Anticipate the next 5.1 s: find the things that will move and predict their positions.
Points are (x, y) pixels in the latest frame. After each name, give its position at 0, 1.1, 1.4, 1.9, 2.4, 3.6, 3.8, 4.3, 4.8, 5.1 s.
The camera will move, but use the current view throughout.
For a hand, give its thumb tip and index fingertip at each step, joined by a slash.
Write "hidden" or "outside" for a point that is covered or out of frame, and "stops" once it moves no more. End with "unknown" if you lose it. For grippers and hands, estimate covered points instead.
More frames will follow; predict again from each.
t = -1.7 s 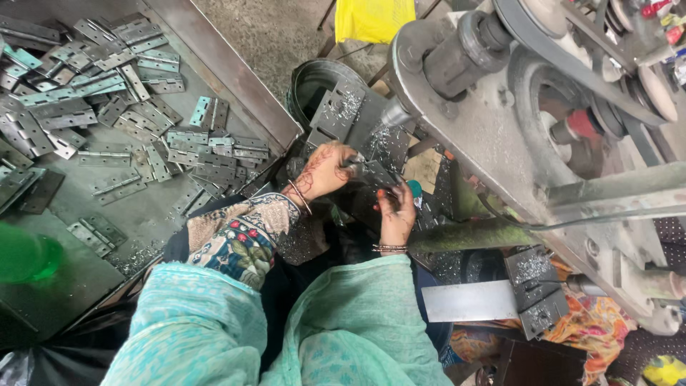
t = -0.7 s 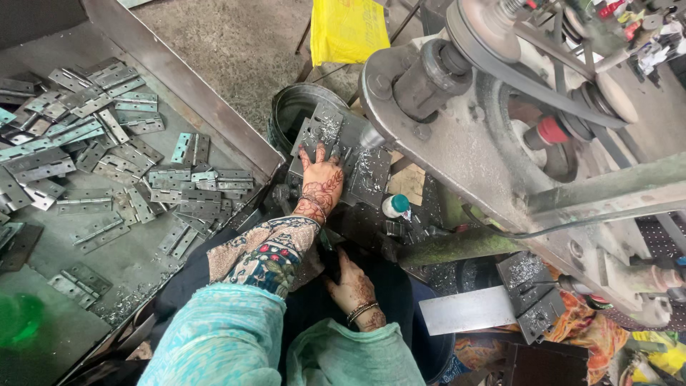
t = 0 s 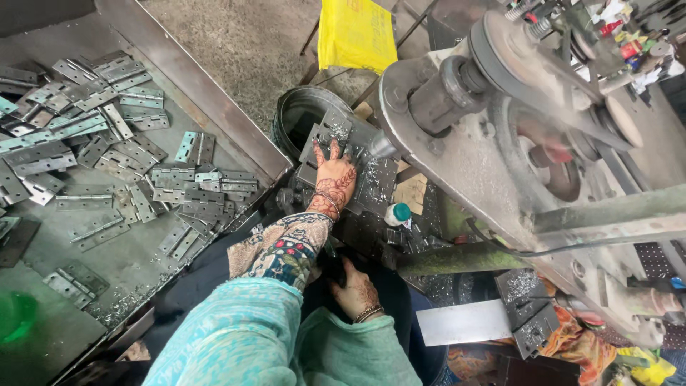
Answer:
steel butt hinge: hidden hidden hidden hidden (192, 209) (341, 180) (336, 181) (342, 164) (340, 163) (346, 157)
machine crank lever with black grip: (334, 268) (333, 281) (346, 268) (328, 281) (344, 272) (335, 278) (336, 280) (326, 280) stops
left hand: (350, 170)/(350, 163) (357, 177)/(355, 169) (360, 171)/(357, 162) (352, 173)/(353, 163) (207, 218)/(203, 200) (338, 191)/(341, 178) (337, 201)/(334, 190) (338, 183)/(336, 179) (339, 182)/(340, 175) (341, 175)/(345, 170)
right hand: (331, 283)/(343, 256) (325, 295)/(339, 266) (342, 281)/(351, 251) (320, 295)/(335, 263) (345, 287)/(345, 259) (334, 296)/(338, 265) (332, 294)/(337, 261) (317, 298)/(333, 262) (317, 296)/(334, 262) (313, 299)/(329, 267)

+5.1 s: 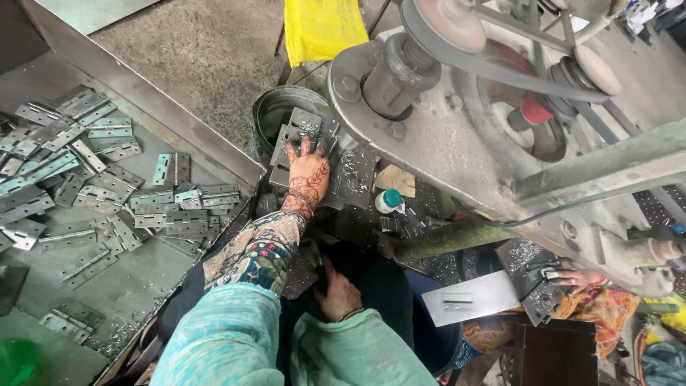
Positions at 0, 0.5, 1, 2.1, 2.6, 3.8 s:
steel butt hinge: (323, 146) (320, 146) (320, 140) (322, 172) (320, 193) (316, 197)
machine crank lever with black grip: (320, 273) (328, 259) (318, 282) (327, 262) (333, 264) hidden
left hand: (321, 166)/(325, 159) (320, 170)/(325, 160) (323, 166)/(328, 155) (318, 197)/(317, 189) (317, 208)/(325, 189) (305, 203)/(310, 182)
right hand: (314, 292)/(326, 258) (321, 276)/(331, 248) (312, 294)/(327, 261) (324, 280)/(334, 249) (329, 283)/(339, 256) (321, 235)/(328, 212)

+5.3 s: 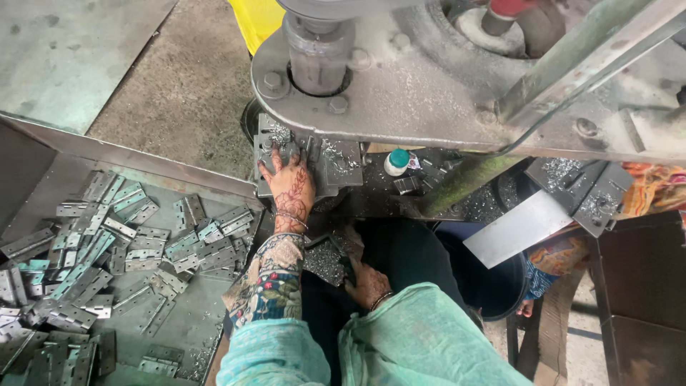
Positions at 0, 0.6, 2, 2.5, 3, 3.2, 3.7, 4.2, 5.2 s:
steel butt hinge: hidden hidden (197, 303) (232, 198) (285, 182) (287, 169) (287, 160) (288, 148) (286, 149)
machine crank lever with black grip: (347, 268) (349, 270) (349, 262) (349, 268) (341, 266) (334, 266) (333, 276) stops
left hand: (308, 177)/(307, 154) (310, 169)/(306, 148) (203, 308)/(182, 299) (235, 207)/(220, 184) (295, 199)/(288, 175) (290, 189)/(293, 170) (290, 181)/(293, 160) (292, 169)/(295, 161) (289, 164)/(290, 145)
right hand: (345, 284)/(350, 254) (346, 284)/(352, 255) (357, 276)/(344, 247) (353, 285)/(341, 252) (347, 286)/(341, 252) (337, 287)/(331, 249) (329, 300)/(333, 261) (332, 292)/(334, 256) (331, 291)/(336, 256)

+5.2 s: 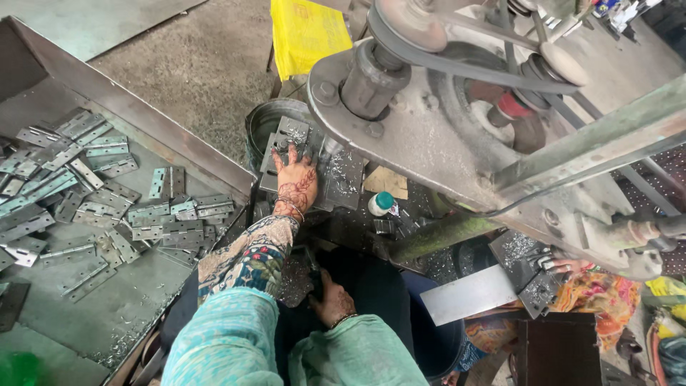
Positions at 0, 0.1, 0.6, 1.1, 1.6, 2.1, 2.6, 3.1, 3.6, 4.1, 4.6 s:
steel butt hinge: (311, 157) (311, 157) (304, 199) (331, 203) (307, 186) (312, 166) (313, 158) (311, 160) hidden hidden hidden
steel butt hinge: hidden hidden hidden hidden (187, 233) (187, 233) (187, 233) (187, 233) (184, 230) (181, 227) (166, 229)
machine crank lever with black grip: (316, 281) (321, 273) (325, 269) (329, 265) (329, 265) (317, 279) (317, 280) (321, 273) (327, 268) (329, 272) (326, 274)
left hand: (310, 169)/(314, 154) (307, 177)/(310, 163) (302, 217)/(307, 200) (311, 202)/(318, 191) (308, 202)/(311, 181) (306, 184)/(314, 169) (311, 174)/(317, 163) (310, 183)/(314, 166) (297, 189)/(296, 172) (195, 239)/(196, 214) (173, 232)/(162, 215)
right hand: (310, 296)/(322, 265) (314, 288)/(324, 259) (320, 285)/(330, 255) (341, 221)/(352, 204) (324, 219)/(325, 201) (310, 298)/(323, 263) (311, 297)/(320, 265) (316, 286)/(325, 259) (323, 289)/(331, 255) (339, 285)/(326, 257) (335, 285)/(323, 258)

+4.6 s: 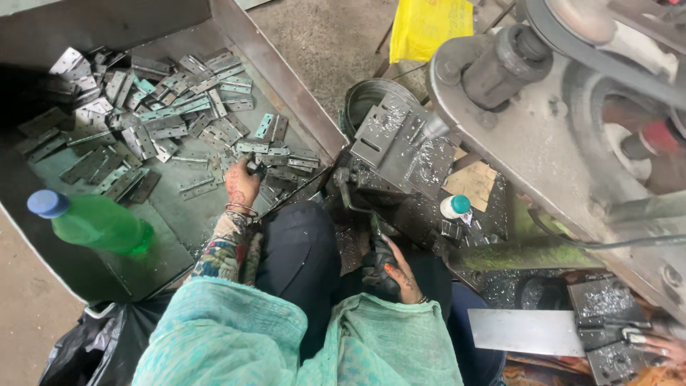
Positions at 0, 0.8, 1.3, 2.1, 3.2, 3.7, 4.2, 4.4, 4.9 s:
steel butt hinge: (255, 168) (399, 166) (396, 145) (401, 133) (399, 130) (381, 168) (405, 187) (418, 171) (386, 161)
machine crank lever with black grip: (383, 255) (382, 256) (372, 254) (372, 255) (367, 259) (376, 245) (380, 249) (380, 249) (383, 238)
left hand: (258, 173)/(253, 156) (387, 183)/(378, 172) (386, 168)/(389, 161) (394, 152)/(395, 147) (394, 150)/(402, 136) (373, 185)/(379, 172) (388, 181)/(392, 173) (389, 168)/(395, 153) (381, 183)/(386, 167)
right hand: (388, 268)/(383, 239) (381, 269)/(383, 242) (363, 267)/(382, 236) (363, 265)/(379, 239) (356, 269)/(377, 244) (367, 257)/(383, 233) (406, 213)/(420, 198) (418, 190)/(429, 183) (383, 225)/(391, 207)

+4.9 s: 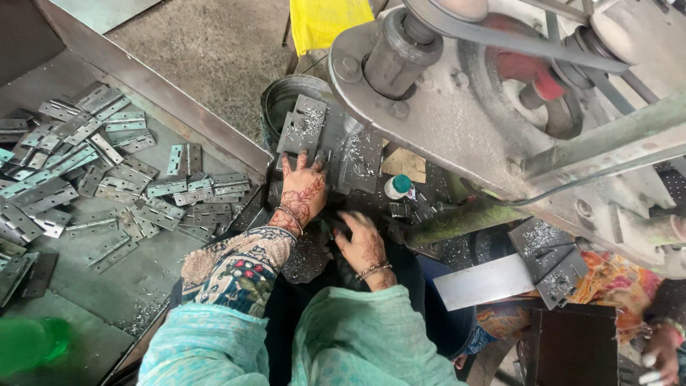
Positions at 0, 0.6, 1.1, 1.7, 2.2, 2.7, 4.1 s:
steel butt hinge: (322, 169) (326, 148) (326, 147) (327, 139) (323, 136) hidden hidden
steel butt hinge: hidden (209, 216) (209, 216) (209, 216) (209, 216) (209, 216) (183, 210)
machine crank lever with black grip: (341, 244) (331, 263) (331, 273) (329, 275) (336, 253) (340, 259) (342, 260)
left hand: (325, 189)/(326, 172) (323, 168)/(329, 154) (324, 168)/(332, 152) (328, 156)/(332, 146) (328, 159)/(333, 145) (328, 166)/(331, 150) (191, 213)/(171, 193)
right hand: (337, 232)/(340, 212) (323, 284)/(337, 253) (323, 283)/(338, 252) (322, 285)/(333, 252) (330, 267)/(339, 239) (332, 276)/(339, 244) (343, 273)/(337, 243)

